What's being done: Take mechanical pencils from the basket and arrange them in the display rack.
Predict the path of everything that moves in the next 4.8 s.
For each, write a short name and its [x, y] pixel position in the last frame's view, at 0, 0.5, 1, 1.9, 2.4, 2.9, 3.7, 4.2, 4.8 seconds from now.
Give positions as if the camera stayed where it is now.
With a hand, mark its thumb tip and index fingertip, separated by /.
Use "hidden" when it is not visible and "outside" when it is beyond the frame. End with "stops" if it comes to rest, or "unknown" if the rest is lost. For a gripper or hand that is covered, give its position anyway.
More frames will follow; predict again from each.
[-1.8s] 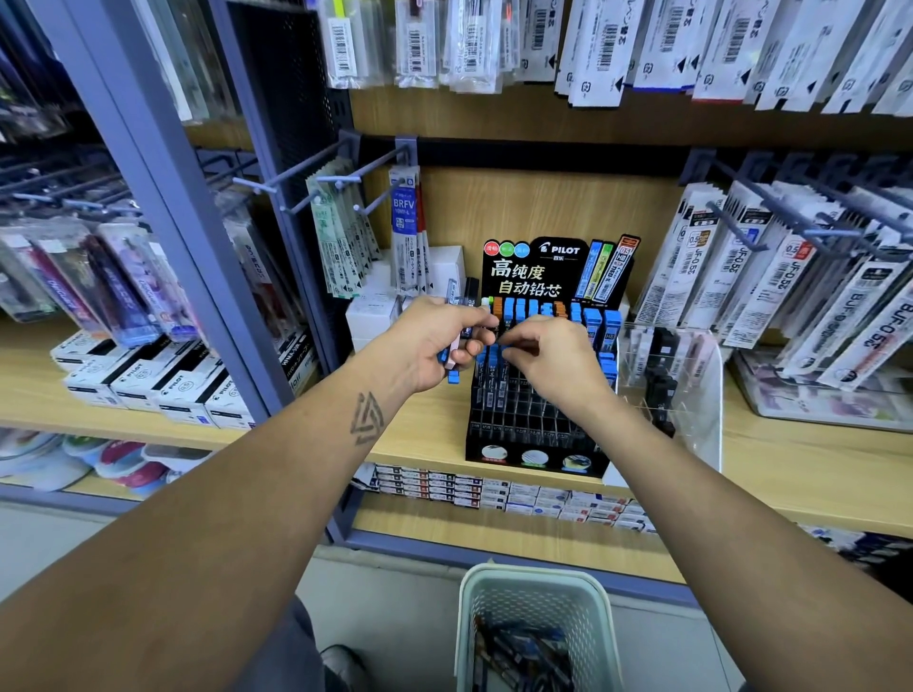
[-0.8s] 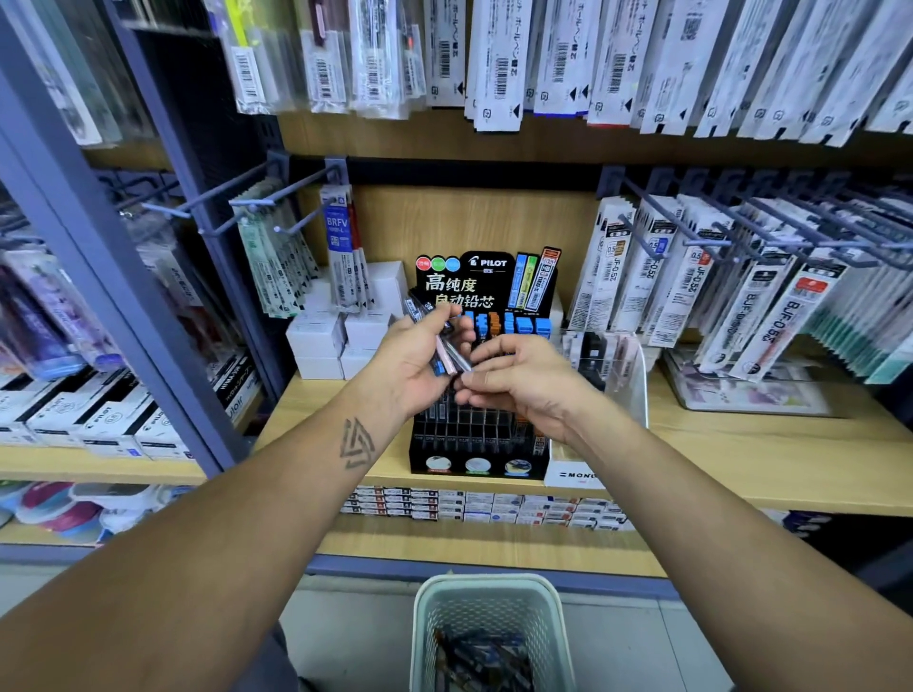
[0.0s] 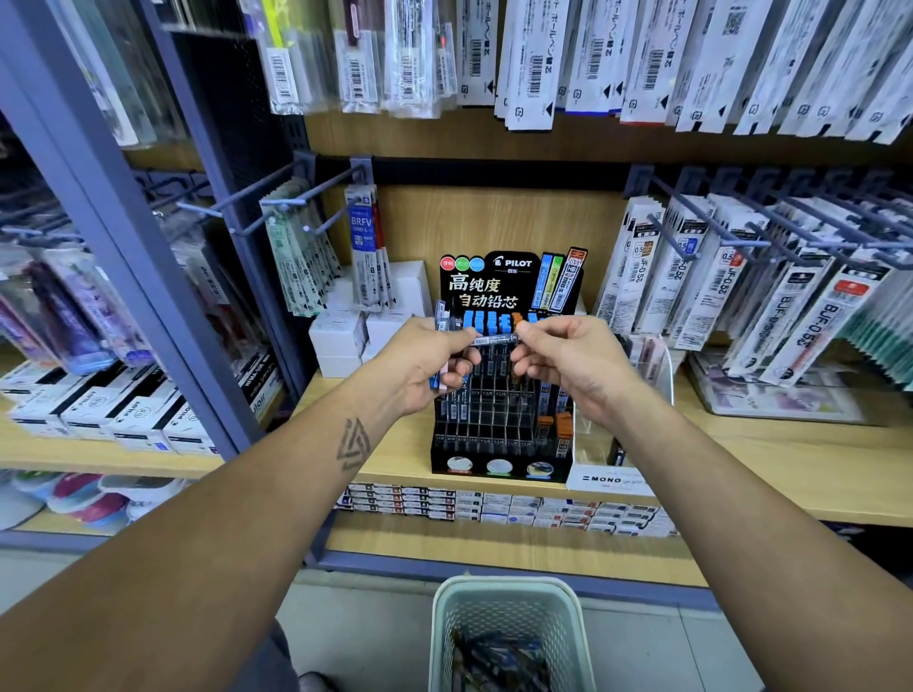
bunch of pencil lead cases: [439, 350] [427, 353] [424, 350] [433, 356] [441, 352] [520, 353] [544, 372] [551, 376] [543, 375]
blue-capped lead case: [494, 340] [502, 357] [480, 365] hidden hidden hidden hidden hidden hidden
black lead case: hidden hidden hidden hidden [496, 352] [584, 389] [655, 411] [633, 441] [623, 439]
left hand: [473, 339]/[469, 341] [461, 339]/[468, 345] [447, 332]/[446, 337] [470, 350]/[472, 347] [484, 359]/[486, 358] [572, 362]/[564, 363] [593, 370]/[591, 379] [597, 379]/[594, 390] [592, 377]/[587, 388]
right hand: [522, 333]/[515, 340] [521, 332]/[520, 326] [487, 344]/[485, 337] [494, 335]/[489, 321] [506, 343]/[503, 335] [578, 383]/[573, 372] [627, 387]/[631, 379] [646, 428]/[631, 420] [636, 438]/[616, 433]

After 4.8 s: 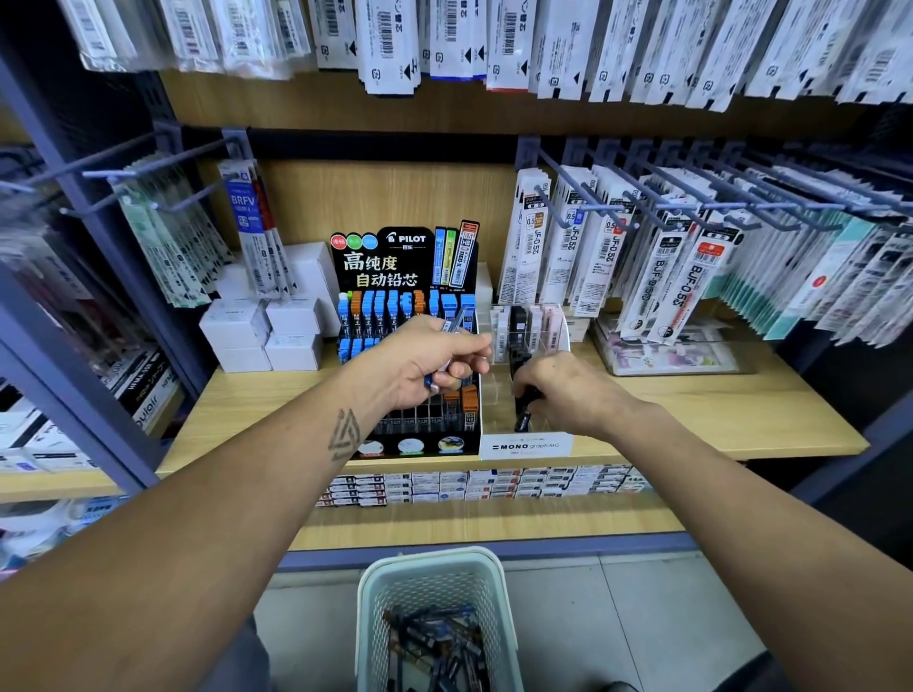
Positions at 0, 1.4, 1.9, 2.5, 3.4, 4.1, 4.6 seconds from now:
bunch of pencil lead cases: [442, 350] [437, 370] [395, 329] [421, 313] [488, 345] [473, 353] [473, 353]
pale pink lead case: hidden [450, 362] [409, 339] [467, 308] [529, 334] [556, 327] [557, 330]
left hand: [489, 348]/[486, 359] [476, 345]/[485, 358] [412, 294]/[431, 292] [455, 306]/[458, 316] [518, 337]/[531, 348] [498, 334]/[508, 335] [497, 333]/[501, 330]
right hand: [538, 403]/[519, 401] [502, 370]/[490, 367] [407, 351]/[432, 319] [465, 342]/[467, 330] [548, 315]/[545, 304] [570, 301]/[563, 295] [568, 300]/[561, 296]

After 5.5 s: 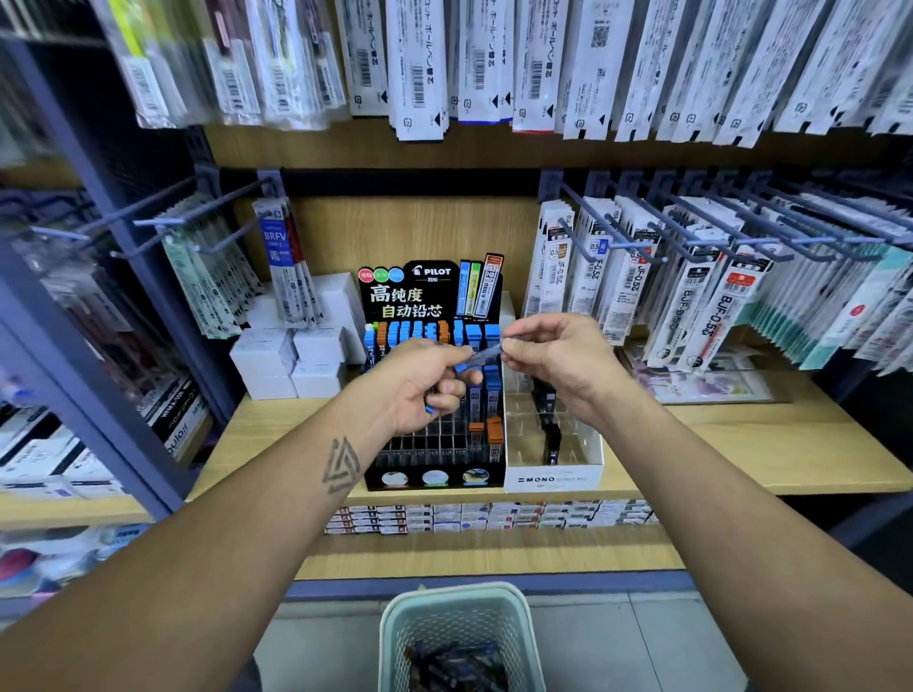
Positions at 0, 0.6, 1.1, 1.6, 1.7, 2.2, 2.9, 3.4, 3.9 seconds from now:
bunch of pencil lead cases: [435, 392] [391, 341] [346, 363] [349, 367] [352, 357] [362, 351] hidden hidden hidden
blue-capped lead case: [481, 357] [431, 358] [434, 353] [405, 373] [403, 375] [405, 388] hidden hidden hidden
left hand: [468, 356]/[474, 358] [432, 341]/[427, 341] [360, 340]/[362, 342] [358, 331]/[373, 329] [358, 335]/[372, 329] [359, 361]/[373, 347] [398, 365]/[403, 363] [407, 363]/[405, 334] [365, 364]/[372, 352]
right hand: [502, 354]/[502, 339] [436, 391]/[430, 343] [436, 333]/[437, 327] [410, 353]/[406, 347] [409, 353]/[406, 346] [406, 370]/[402, 371] [423, 352]/[422, 342] [414, 372]/[424, 357] [406, 360]/[399, 333]

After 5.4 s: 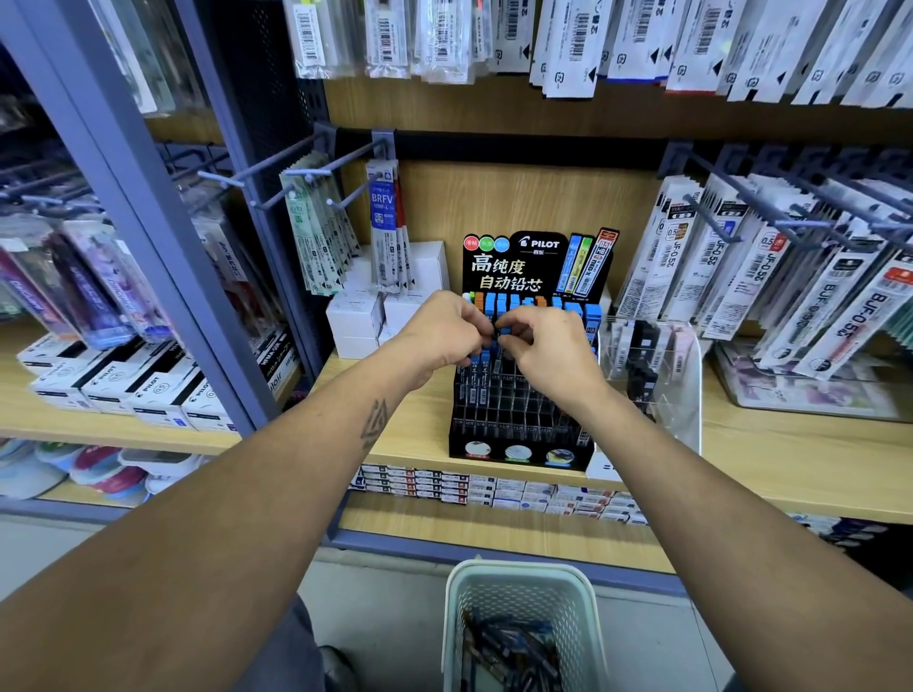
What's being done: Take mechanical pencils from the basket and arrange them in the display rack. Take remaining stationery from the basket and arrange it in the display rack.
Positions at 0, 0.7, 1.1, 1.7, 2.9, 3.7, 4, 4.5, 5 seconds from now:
left hand: [466, 353]/[493, 337] [472, 347]/[489, 334] [488, 399]/[513, 408] [512, 684]/[516, 688] outside [488, 668]/[475, 645] [502, 665]/[484, 658] [514, 654]/[500, 641] [524, 647]/[509, 644]
right hand: [505, 336]/[495, 323] [502, 346]/[495, 336] [543, 398]/[527, 399] [537, 687]/[537, 685] outside [520, 670]/[536, 628] [504, 685]/[530, 632] [508, 651]/[524, 640] [505, 672]/[503, 677]

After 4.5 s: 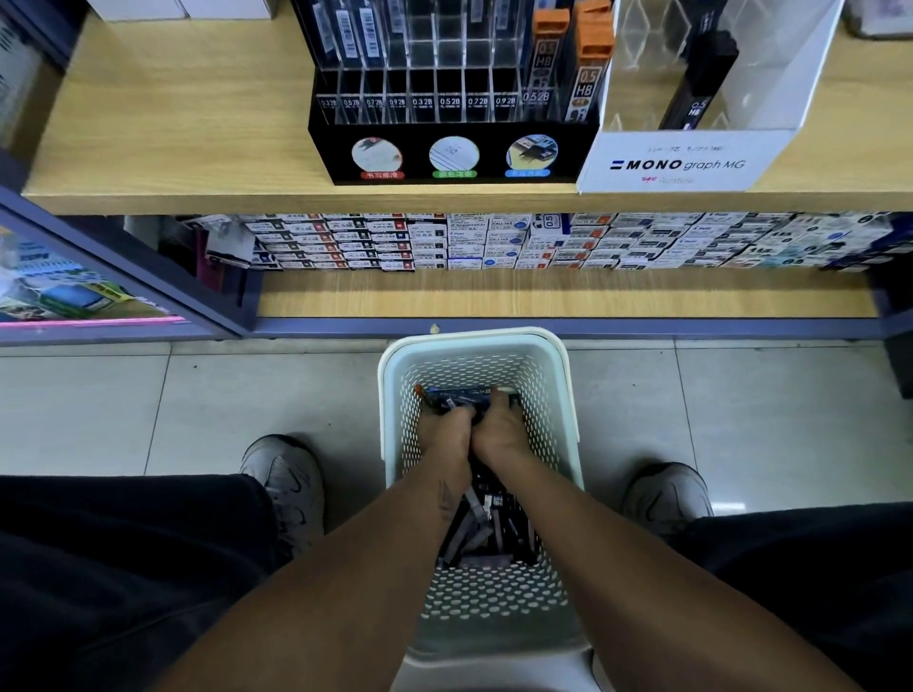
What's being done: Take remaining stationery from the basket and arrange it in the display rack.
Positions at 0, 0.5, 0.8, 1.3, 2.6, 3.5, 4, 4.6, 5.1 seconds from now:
handful of assorted lead cases: [451, 405] [459, 410] [453, 406] [434, 396] [400, 109] outside outside outside outside
orange-capped lead case: hidden hidden hidden [479, 431] outside outside outside outside outside
orange-capped lead case: hidden hidden hidden hidden [497, 62] outside outside outside outside
left hand: [480, 416]/[465, 404] [491, 409]/[475, 406] [483, 407]/[474, 411] [459, 392]/[464, 400] [467, 28]/[460, 3] outside outside outside outside
right hand: [474, 413]/[492, 399] [470, 433]/[470, 436] [481, 429]/[470, 434] [505, 389]/[489, 398] outside outside outside outside outside

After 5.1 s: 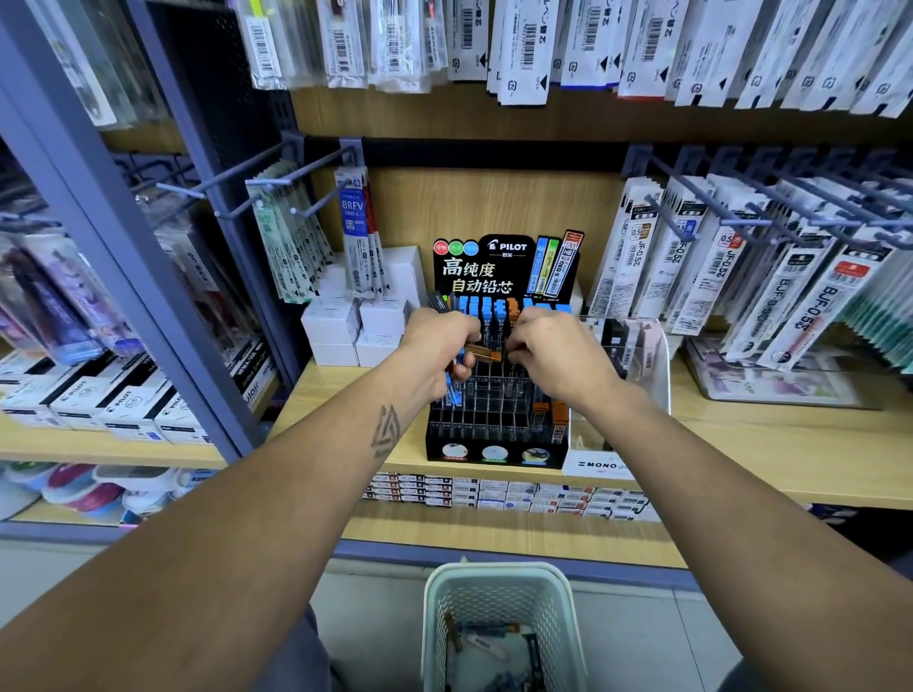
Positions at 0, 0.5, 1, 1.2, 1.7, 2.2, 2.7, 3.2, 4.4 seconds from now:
handful of assorted lead cases: [451, 362] [458, 363] [461, 366] [463, 366] [477, 372] [464, 366] [445, 357] stops
orange-capped lead case: [485, 352] [489, 342] [515, 339] [524, 335] [538, 344] [547, 344] [520, 349] [510, 369] [508, 379]
left hand: [472, 339]/[465, 335] [483, 339]/[479, 334] [496, 343]/[496, 345] [497, 341]/[495, 342] [514, 362]/[515, 362] [499, 352]/[498, 350] [474, 336]/[474, 332] [479, 341]/[478, 339] [480, 334]/[471, 332]
right hand: [513, 349]/[510, 350] [503, 348]/[494, 337] [543, 336]/[539, 328] [557, 337]/[548, 326] [557, 332]/[554, 319] [567, 324]/[567, 314] [523, 331]/[517, 321] [507, 349]/[505, 340] [536, 326]/[531, 339]

